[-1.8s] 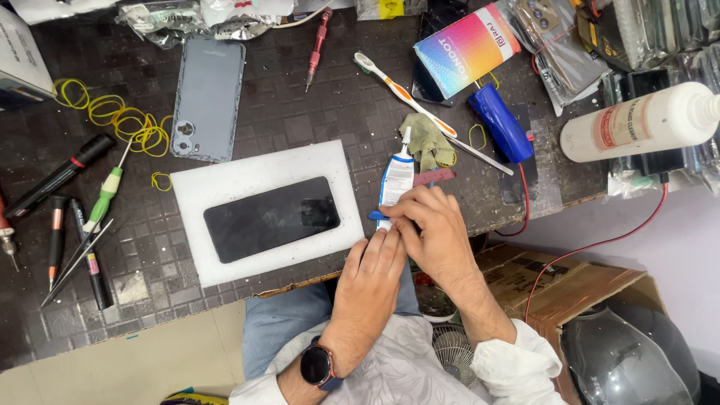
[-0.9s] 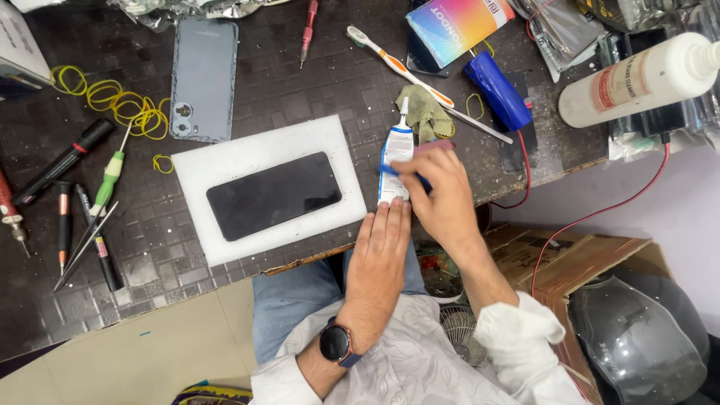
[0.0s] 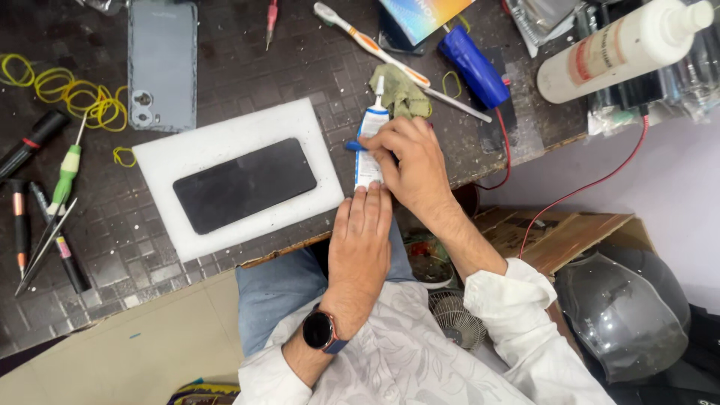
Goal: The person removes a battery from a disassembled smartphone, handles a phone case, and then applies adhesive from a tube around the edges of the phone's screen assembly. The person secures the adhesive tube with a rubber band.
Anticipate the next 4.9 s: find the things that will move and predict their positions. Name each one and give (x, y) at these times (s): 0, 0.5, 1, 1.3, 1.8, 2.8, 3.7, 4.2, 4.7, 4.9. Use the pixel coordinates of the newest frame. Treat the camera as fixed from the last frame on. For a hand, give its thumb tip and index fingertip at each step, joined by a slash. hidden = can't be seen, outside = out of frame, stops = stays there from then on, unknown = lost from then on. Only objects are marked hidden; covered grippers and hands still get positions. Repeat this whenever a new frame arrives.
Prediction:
blue plastic pry tool: (359, 146) (392, 187) (383, 187) (380, 184) (374, 170) (369, 149) (354, 139) (358, 135) (368, 11) (368, 11)
right hand: (374, 152)/(367, 145) (399, 193)/(392, 181) (395, 196)/(394, 191) (397, 196)/(394, 191) (390, 186)/(390, 182) (390, 164)/(381, 156) (376, 152)/(367, 144) (368, 144)/(365, 132) (360, 111)/(355, 50) (360, 135)/(350, 96)

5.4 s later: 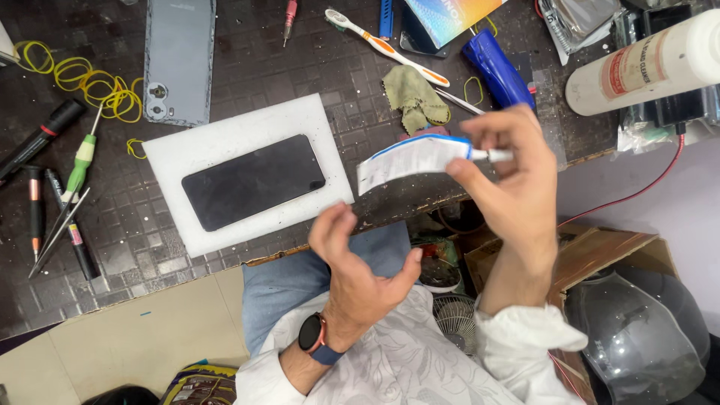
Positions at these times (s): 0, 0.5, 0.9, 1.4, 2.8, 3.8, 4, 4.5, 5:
white and blue adhesive tube: (425, 156) (395, 227) (404, 261) (402, 269) (392, 271) (392, 274) (389, 271) (399, 262) (389, 252)
left hand: (411, 249)/(356, 210) (403, 217)/(400, 210) (413, 238)/(416, 223) (401, 238)/(406, 226) (389, 246)/(391, 228) (388, 261)/(394, 236) (388, 260)/(392, 238) (390, 254)/(390, 235) (383, 258)/(377, 219)
right hand: (444, 165)/(464, 136) (403, 247)/(448, 193) (421, 227)/(427, 222) (417, 242)/(420, 224) (406, 243)/(407, 228) (406, 254)/(407, 253) (406, 254)/(407, 242) (411, 242)/(407, 232) (410, 242)/(415, 233)

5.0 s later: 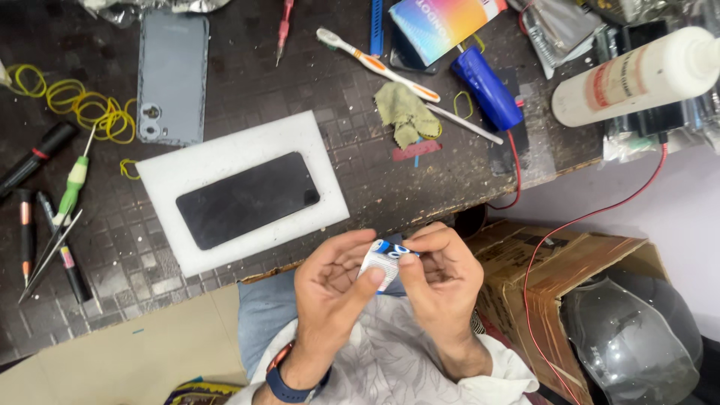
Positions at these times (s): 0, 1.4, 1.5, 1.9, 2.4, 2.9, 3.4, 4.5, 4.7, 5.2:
white and blue adhesive tube: (385, 266) (317, 272) (320, 268) (329, 266) (331, 267) (321, 258) (316, 267) (345, 297) (319, 303) (305, 275)
yellow rubber band: (462, 105) (456, 100) (441, 123) (363, 247) (357, 243) (348, 247) (344, 252) (345, 286) (393, 277) (388, 220)
left hand: (379, 272)/(372, 232) (347, 258)/(346, 245) (348, 256)/(346, 241) (361, 252)/(348, 222) (364, 251)/(349, 219) (341, 244)/(345, 231) (327, 255)/(333, 243) (365, 281)/(360, 278) (331, 282)/(327, 290) (326, 269)/(312, 265)
right hand: (405, 254)/(410, 245) (462, 101)/(466, 98) (457, 122)/(465, 121) (374, 243)/(388, 242) (367, 251)/(372, 246) (365, 271)/(378, 269) (372, 264)/(362, 250) (372, 288)/(370, 273) (460, 284)/(458, 268) (508, 182)/(442, 150)

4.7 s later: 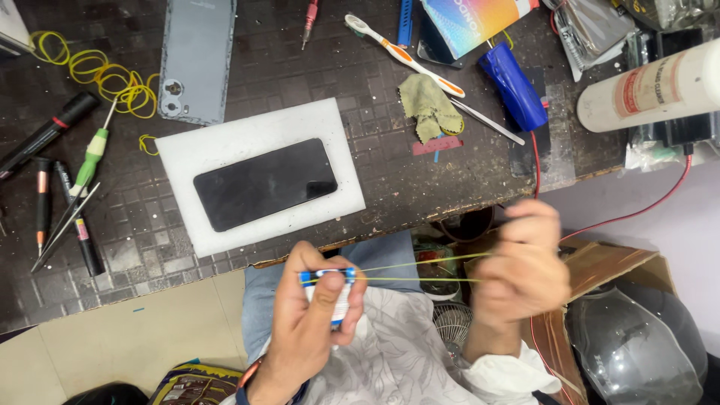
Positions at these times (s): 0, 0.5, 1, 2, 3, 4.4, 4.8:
white and blue adhesive tube: (328, 292) (317, 263) (352, 269) (345, 267) (350, 266) (299, 273) (318, 269)
yellow rubber band: (411, 271) (407, 212) (379, 219) (361, 269) (358, 270) (403, 244) (398, 214)
left hand: (342, 273)/(336, 280) (339, 259)/(324, 254) (366, 263)/(347, 254) (369, 265)/(376, 251) (355, 266)/(366, 268) (306, 264)/(303, 251) (326, 257)/(300, 254)
right hand: (476, 282)/(472, 267) (528, 184)/(463, 147) (441, 183)/(375, 173) (392, 281)/(381, 280) (375, 279)/(372, 276) (566, 222)/(529, 253) (486, 184)/(441, 153)

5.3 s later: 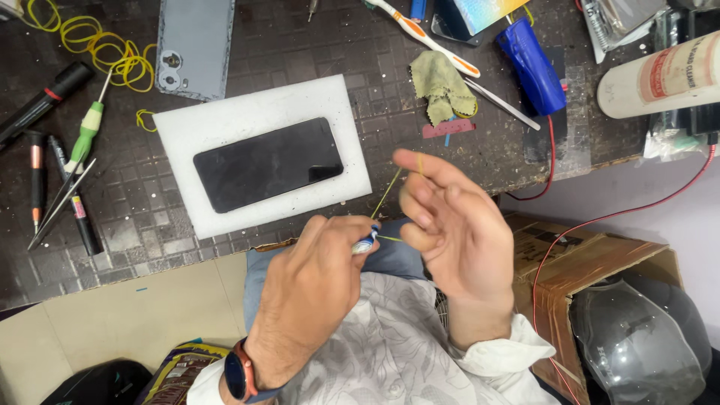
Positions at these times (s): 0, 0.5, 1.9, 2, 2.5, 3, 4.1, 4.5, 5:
white and blue adhesive tube: (364, 241) (351, 238) (344, 251) (344, 252) (349, 250) (348, 249) (359, 265) (366, 250) (358, 235)
yellow rubber band: (390, 202) (354, 246) (349, 242) (349, 242) (354, 239) (357, 243) (395, 222) (385, 203) (355, 237)
left hand: (369, 248)/(355, 232) (352, 250)/(348, 229) (343, 244)/(350, 242) (345, 244)/(350, 244) (348, 239)/(355, 241) (354, 233)/(359, 243) (377, 263)/(346, 251) (379, 257)/(356, 237) (349, 250)/(334, 239)
right hand: (446, 189)/(400, 162) (384, 261)/(365, 257) (370, 252)/(376, 239) (370, 253)/(375, 239) (373, 252)/(378, 239) (375, 249)/(383, 238) (512, 185)/(412, 166) (494, 182)/(391, 171) (392, 268)/(363, 257)

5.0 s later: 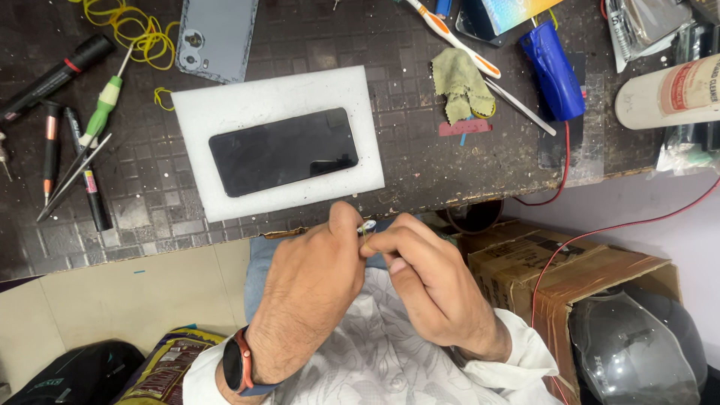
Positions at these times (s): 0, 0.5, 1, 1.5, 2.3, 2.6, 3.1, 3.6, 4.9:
white and blue adhesive tube: (366, 228) (345, 233) (350, 234) (352, 236) (361, 254) (369, 251) (349, 251) (361, 248) (378, 270)
yellow rubber band: (363, 231) (364, 234) (361, 229) (355, 226) (359, 243) (372, 244) (406, 238) (408, 241) (401, 229)
left hand: (355, 243)/(342, 231) (367, 223)/(369, 212) (355, 219)/(368, 217) (342, 221)/(362, 215) (380, 235)/(381, 235) (389, 247)/(386, 243) (374, 246)/(377, 242) (380, 247)/(375, 234) (396, 280)/(384, 255)
right hand: (399, 263)/(371, 250) (399, 239)/(390, 233) (376, 233)/(388, 228) (375, 234)/(385, 215) (384, 243)/(391, 240) (390, 248)/(401, 245) (429, 253)/(432, 243) (547, 229)/(488, 257) (496, 227)/(406, 207)

